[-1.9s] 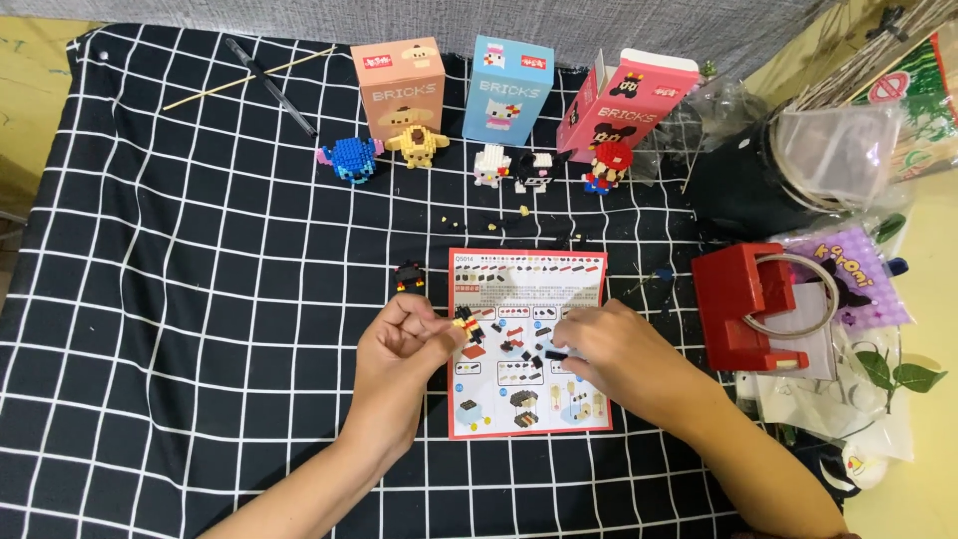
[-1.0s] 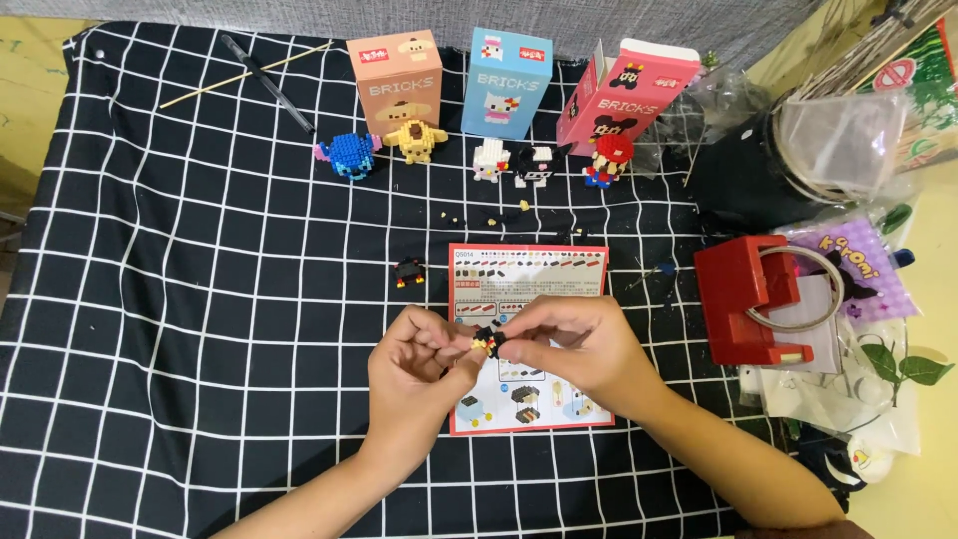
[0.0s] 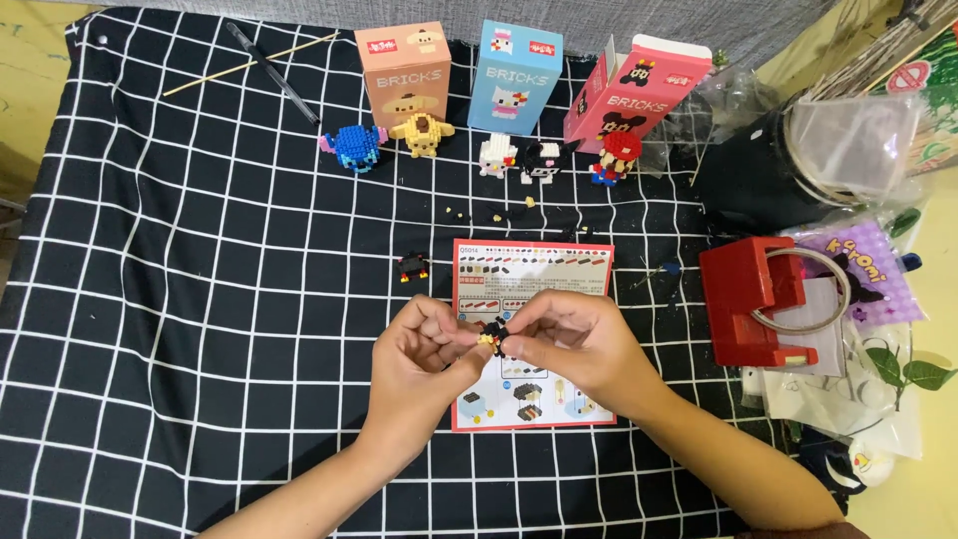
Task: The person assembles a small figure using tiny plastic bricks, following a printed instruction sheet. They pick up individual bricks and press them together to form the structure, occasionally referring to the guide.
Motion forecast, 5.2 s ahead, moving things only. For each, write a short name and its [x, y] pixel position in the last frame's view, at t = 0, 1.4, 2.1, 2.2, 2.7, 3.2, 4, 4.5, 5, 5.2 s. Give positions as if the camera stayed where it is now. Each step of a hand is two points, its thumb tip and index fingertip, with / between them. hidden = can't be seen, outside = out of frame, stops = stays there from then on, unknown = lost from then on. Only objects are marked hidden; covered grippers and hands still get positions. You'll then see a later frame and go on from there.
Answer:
right hand: [508, 349]/[506, 335] [508, 342]/[498, 323] [512, 344]/[501, 325] [512, 343]/[504, 326] [510, 341]/[505, 334] [511, 340]/[507, 331] [508, 339]/[503, 328] [507, 341]/[507, 335] [509, 329]/[496, 331] [513, 318]/[505, 342]

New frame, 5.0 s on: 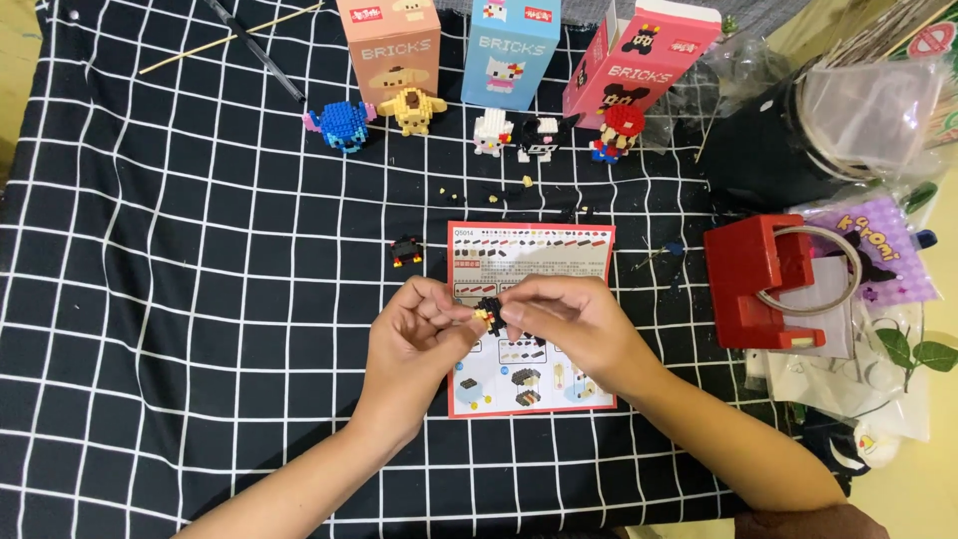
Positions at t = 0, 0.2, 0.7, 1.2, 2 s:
left hand: [480, 326]/[453, 314] [478, 325]/[453, 315] [484, 326]/[455, 315] [493, 334]/[463, 300] [493, 332]/[465, 290]

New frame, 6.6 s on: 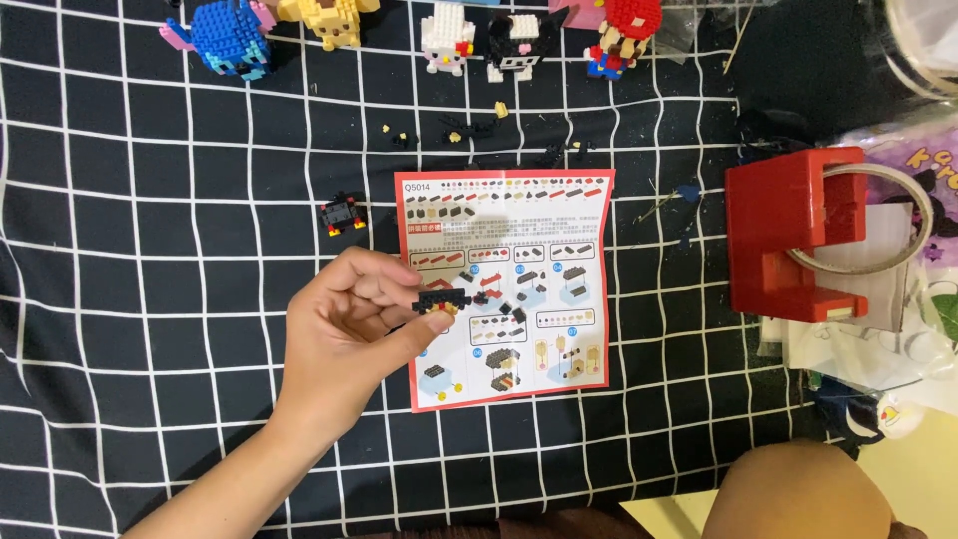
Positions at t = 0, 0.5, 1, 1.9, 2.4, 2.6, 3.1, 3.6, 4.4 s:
black, yellow and red brick figure head: [442, 302] [493, 422] [517, 436] [503, 426] [400, 290] [415, 284] [427, 294] [414, 280] [499, 351]
left hand: [441, 320]/[416, 288] [464, 483]/[449, 468] [432, 456]/[476, 431] [471, 475]/[467, 458] [401, 307]/[382, 274] [422, 303]/[416, 268] [432, 314]/[424, 270] [415, 299]/[402, 253] [500, 370]/[495, 320]

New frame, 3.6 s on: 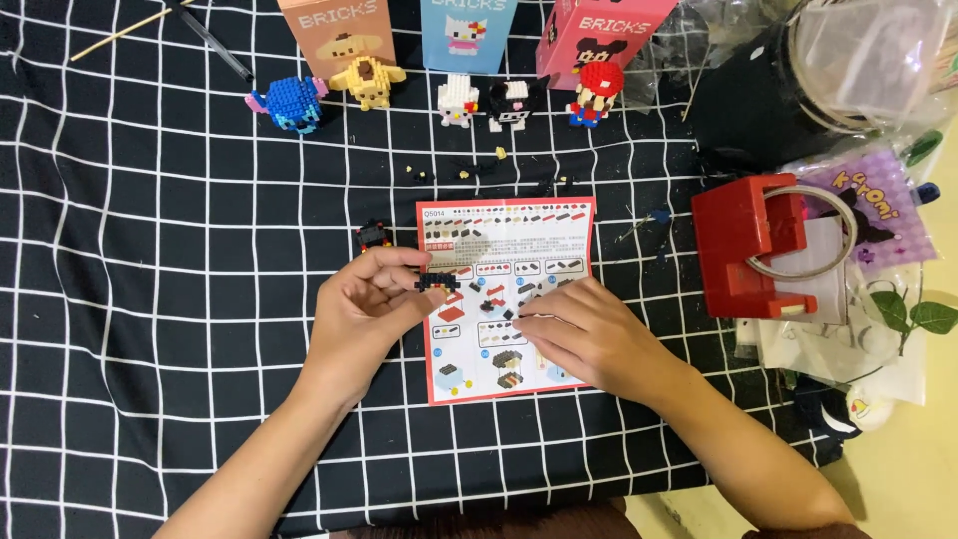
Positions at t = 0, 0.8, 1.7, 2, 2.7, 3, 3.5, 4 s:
black, yellow and red brick figure head: [437, 283] [508, 341] [486, 305] [440, 281] [439, 282] [442, 288] [443, 288] [470, 326]
left hand: [438, 298]/[427, 262] [509, 356]/[504, 315] [486, 313]/[487, 297] [438, 289]/[444, 277] [440, 286]/[451, 273] [441, 292]/[444, 277] [451, 297]/[439, 279] [470, 339]/[470, 316]
right hand: [530, 337]/[519, 330] [523, 347]/[512, 323] [536, 319]/[527, 295] [531, 326]/[522, 313] [531, 324]/[523, 318] [533, 322]/[525, 314] [532, 323]/[526, 315] [530, 333]/[526, 324]

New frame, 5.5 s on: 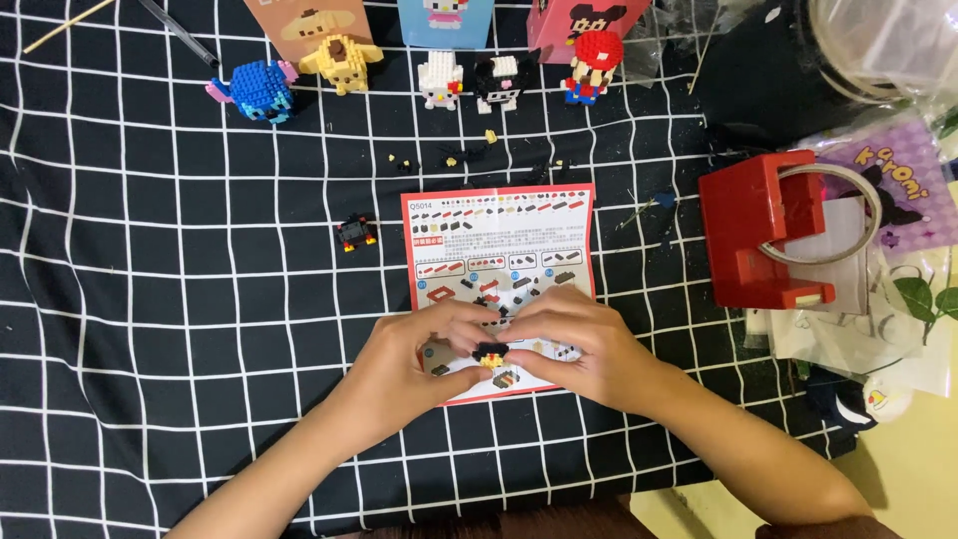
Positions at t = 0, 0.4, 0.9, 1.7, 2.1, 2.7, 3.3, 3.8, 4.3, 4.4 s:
black, yellow and red brick figure head: [491, 355] [504, 343] [506, 345] [506, 341] [508, 328] [508, 336] [506, 334] [498, 319] [502, 304] [500, 306]
left hand: [490, 375]/[497, 322] [499, 363]/[504, 334] [506, 364]/[509, 333] [502, 355]/[508, 335] [502, 354]/[505, 324] [501, 351]/[505, 333] [503, 346]/[509, 327] [490, 315]/[499, 303] [479, 286]/[497, 284] [486, 293]/[501, 285]
right hand: [508, 353]/[495, 340] [521, 348]/[509, 332] [520, 350]/[515, 332] [520, 350]/[514, 331] [524, 328]/[516, 319] [521, 339]/[514, 328] [522, 338]/[515, 324] [511, 319]/[503, 301] [512, 309]/[504, 278] [514, 310]/[505, 277]

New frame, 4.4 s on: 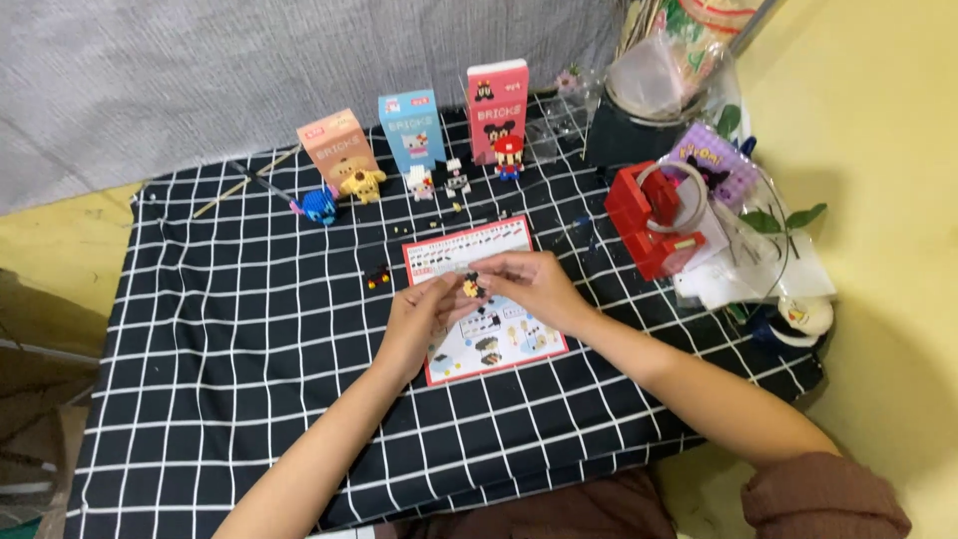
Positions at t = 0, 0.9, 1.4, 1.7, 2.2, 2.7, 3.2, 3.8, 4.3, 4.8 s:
black, yellow and red brick figure head: [472, 286] [482, 298] [475, 299] [474, 302] [475, 301] [491, 281] [484, 293] [478, 307] [469, 325] [467, 329]
left hand: [457, 273]/[473, 278] [480, 307]/[472, 277] [471, 309]/[466, 290] [467, 310]/[464, 294] [477, 316]/[468, 290] [465, 375]/[458, 335] [463, 378]/[480, 327] [465, 404]/[484, 350] [469, 416]/[483, 357] [470, 418]/[484, 357]
right hand: [479, 283]/[471, 265] [488, 292]/[475, 283] [488, 291]/[476, 291] [489, 298]/[476, 293] [485, 307]/[475, 284] [502, 285]/[495, 266] [495, 295]/[488, 283] [490, 308]/[483, 297] [483, 326]/[474, 318] [480, 330]/[471, 320]

